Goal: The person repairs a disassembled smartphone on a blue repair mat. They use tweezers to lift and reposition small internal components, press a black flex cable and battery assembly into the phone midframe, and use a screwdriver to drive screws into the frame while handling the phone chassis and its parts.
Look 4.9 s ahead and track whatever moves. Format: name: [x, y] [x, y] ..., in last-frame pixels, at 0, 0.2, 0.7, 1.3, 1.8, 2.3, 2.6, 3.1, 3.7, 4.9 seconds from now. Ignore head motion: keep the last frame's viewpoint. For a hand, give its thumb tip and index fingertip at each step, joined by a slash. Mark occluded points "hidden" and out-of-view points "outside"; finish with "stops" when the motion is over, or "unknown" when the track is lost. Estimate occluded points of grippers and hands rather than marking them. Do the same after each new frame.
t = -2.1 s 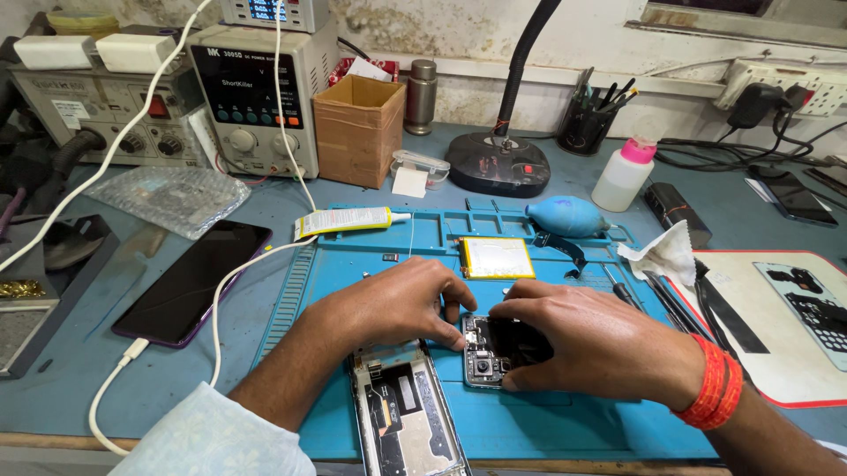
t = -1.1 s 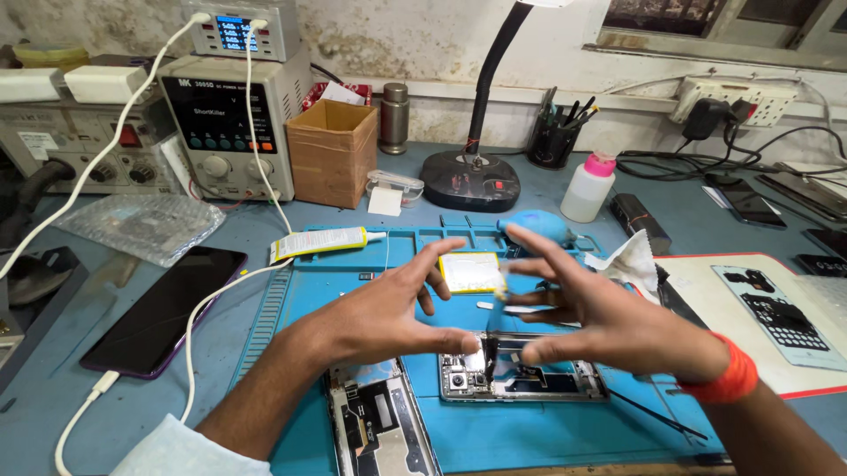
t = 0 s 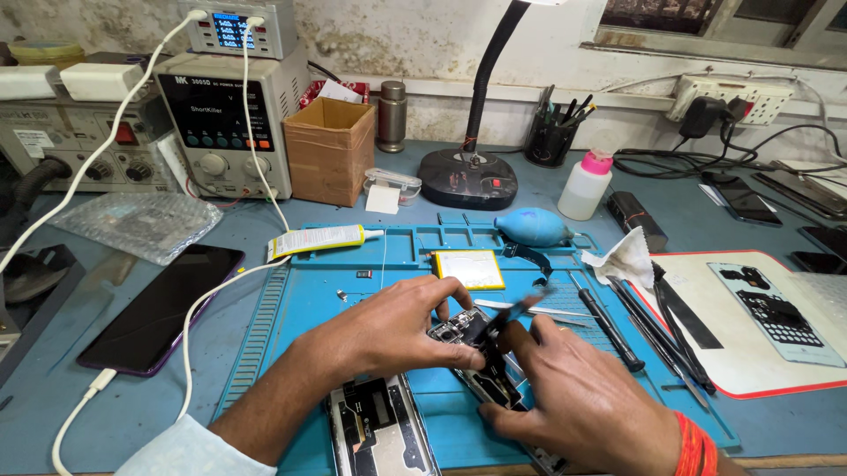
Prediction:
phone midframe with black foil flap: [500, 383] [487, 393] [487, 403] [483, 404] [482, 405] [484, 405] [485, 407] [485, 408] [483, 405] [480, 401]
left hand: [476, 369]/[461, 309] [470, 344]/[456, 307] [458, 325]/[454, 301] [452, 358]/[452, 313] [448, 375]/[451, 318] [442, 371]/[450, 316] [443, 366]/[446, 310] [445, 370]/[447, 305] [439, 378]/[440, 308] [441, 369]/[441, 293]
right hand: [485, 413]/[506, 347] [475, 423]/[506, 351] [498, 364]/[493, 271] [487, 373]/[477, 295] [488, 372]/[469, 307] [485, 371]/[491, 346] [487, 367]/[479, 344] [482, 370]/[482, 347] [483, 374]/[479, 344] [474, 371]/[464, 321]

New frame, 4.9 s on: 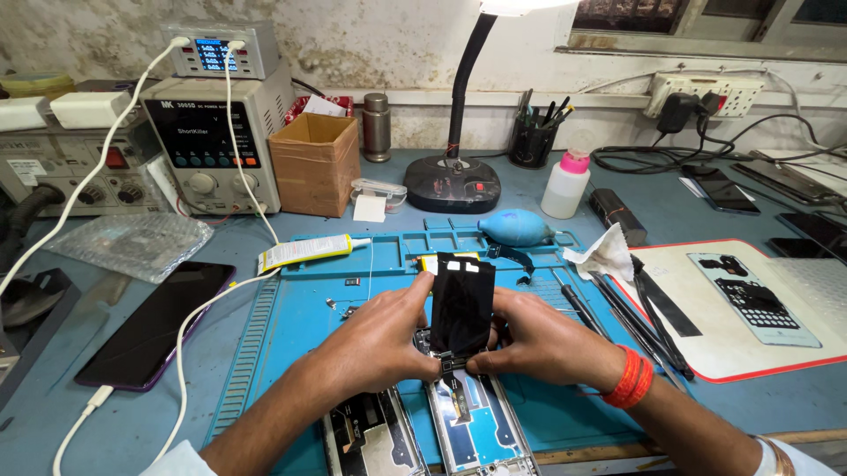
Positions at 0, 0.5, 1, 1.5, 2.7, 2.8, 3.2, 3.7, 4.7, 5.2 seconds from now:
phone midframe with black foil flap: [472, 399] [467, 389] [469, 350] [456, 301] [456, 301] [459, 304] [464, 311] [463, 314] [486, 375] [500, 378]
left hand: [433, 370]/[431, 297] [436, 356]/[430, 274] [439, 321]/[416, 260] [440, 272]/[438, 207] [431, 281]/[426, 203] [433, 283]/[430, 205] [440, 286]/[438, 217] [439, 281]/[442, 218] [377, 309]/[360, 275] [353, 301]/[347, 281]
right hand: [465, 370]/[454, 322] [477, 372]/[470, 311] [488, 319]/[485, 262] [475, 290]/[464, 252] [484, 281]/[483, 193] [499, 259]/[483, 191] [487, 261]/[466, 258] [489, 263]/[470, 263] [519, 417]/[481, 337] [565, 312]/[565, 288]

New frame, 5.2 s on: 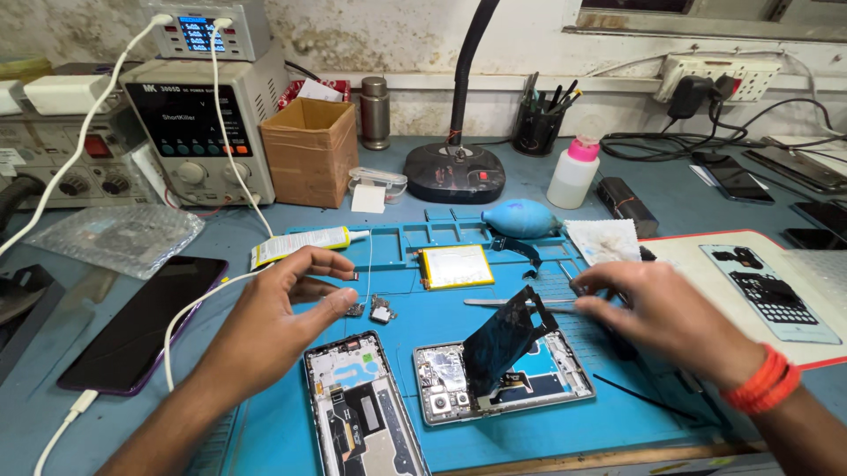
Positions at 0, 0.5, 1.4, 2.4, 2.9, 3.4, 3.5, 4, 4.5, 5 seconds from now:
black precision screwdriver: [586, 299] [610, 269] [541, 275] [534, 291] [501, 335] [495, 344] [493, 348] [490, 325] [488, 339] [483, 338]
left hand: [352, 296]/[345, 275] [312, 285]/[308, 277] [433, 364]/[424, 306] [442, 373]/[434, 318] [440, 440]/[468, 356] [426, 448]/[462, 361] [426, 449]/[454, 362] [407, 374]/[416, 327] [439, 430]/[445, 334] [440, 428]/[445, 329]
right hand: [571, 306]/[572, 281] [615, 280]/[611, 263] [548, 276]/[567, 225] [547, 306]/[536, 248] [502, 349]/[499, 309] [499, 359]/[484, 327] [503, 366]/[475, 337] [471, 345]/[473, 305] [477, 367]/[463, 338] [466, 363]/[464, 324]

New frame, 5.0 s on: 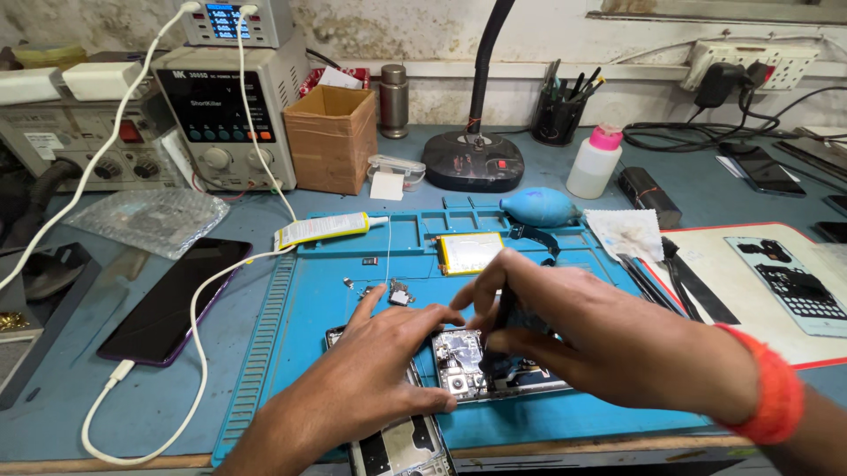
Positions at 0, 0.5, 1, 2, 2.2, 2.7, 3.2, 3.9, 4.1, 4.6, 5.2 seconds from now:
phone midframe with black foil flap: [519, 364] [519, 363] [524, 364] [519, 344] [518, 342] [505, 368] [509, 372] stops
black precision screwdriver: [502, 321] [504, 315] [657, 221] [598, 346] stops
silver metal tweezers: [489, 290] [489, 290] [489, 290] [489, 290] [489, 290] [489, 290] [534, 287] [580, 235] [613, 215] [622, 299] [628, 304]
left hand: [455, 411]/[461, 316] [461, 412]/[467, 323] [436, 398]/[465, 324] [444, 333]/[459, 276] [441, 323]/[460, 274] [447, 327]/[458, 262] [473, 321]/[449, 241] [513, 386]/[458, 252] [515, 391]/[458, 259] [504, 373]/[452, 242] [533, 374]/[506, 306]
right hand: [483, 347]/[482, 309] [496, 339]/[497, 294] [664, 218]/[692, 200] [552, 412]/[544, 324] [547, 409]/[560, 323] [544, 301]/[540, 271] [552, 292]/[553, 284] [585, 236]/[576, 208] [613, 229]/[596, 203] [655, 294]/[632, 275] [652, 295]/[623, 295]

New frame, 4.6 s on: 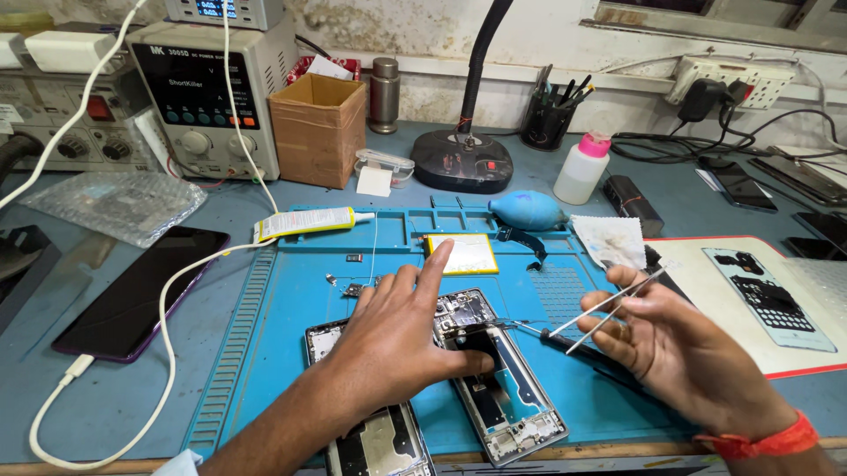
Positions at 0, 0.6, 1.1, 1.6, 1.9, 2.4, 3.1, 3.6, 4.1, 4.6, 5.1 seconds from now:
silver metal tweezers: [609, 307] [620, 312] [593, 328] [546, 359] [542, 334] [513, 339] [513, 347] [512, 349] [514, 350] [526, 345] [538, 366]
left hand: [486, 376]/[439, 242] [519, 379]/[494, 309] [513, 364]/[516, 363] [504, 348]/[505, 343] [462, 310]/[485, 278] [497, 399]/[485, 278] [499, 405]/[486, 290] [494, 403]/[477, 316] [479, 378]/[468, 364] [471, 381]/[459, 371] [470, 458]/[486, 426]
right hand: [636, 302]/[614, 282] [634, 302]/[606, 301] [589, 331]/[591, 295] [546, 385]/[530, 342] [550, 346]/[534, 329] [518, 347]/[513, 331] [515, 355]/[512, 341] [519, 355]/[510, 342] [526, 356]/[513, 343] [539, 352]/[529, 339] [557, 383]/[540, 366]

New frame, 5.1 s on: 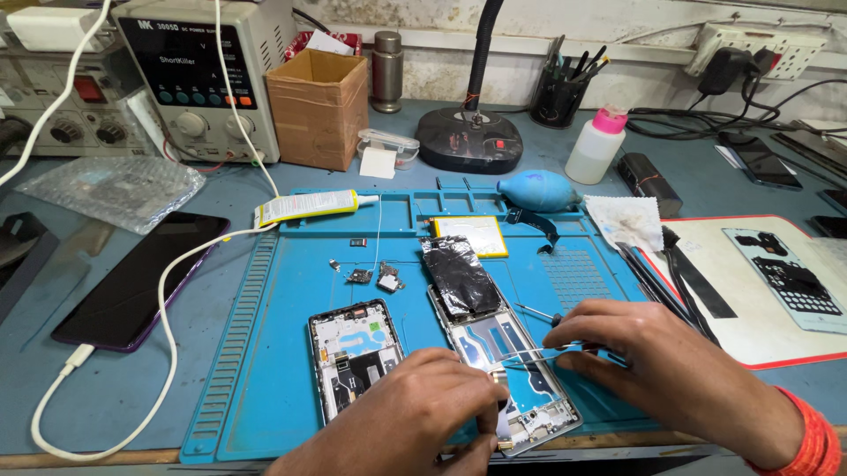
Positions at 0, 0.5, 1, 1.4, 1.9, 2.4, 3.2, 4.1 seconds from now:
silver metal tweezers: [549, 352] [546, 347] [543, 346] [532, 342] [523, 333] [513, 328] [516, 321] [547, 310]
left hand: [479, 445]/[495, 412] [478, 448]/[494, 419] [482, 450]/[492, 422] [483, 446]/[493, 418] [456, 331]/[442, 323] [466, 343]/[478, 321] [471, 328]/[468, 318] [293, 273]/[269, 274]
right hand: [568, 369]/[550, 351] [560, 359]/[542, 343] [549, 362]/[532, 343] [547, 359]/[529, 337] [531, 349]/[518, 328] [522, 344]/[511, 325] [526, 337]/[515, 316] [546, 324]/[545, 305]

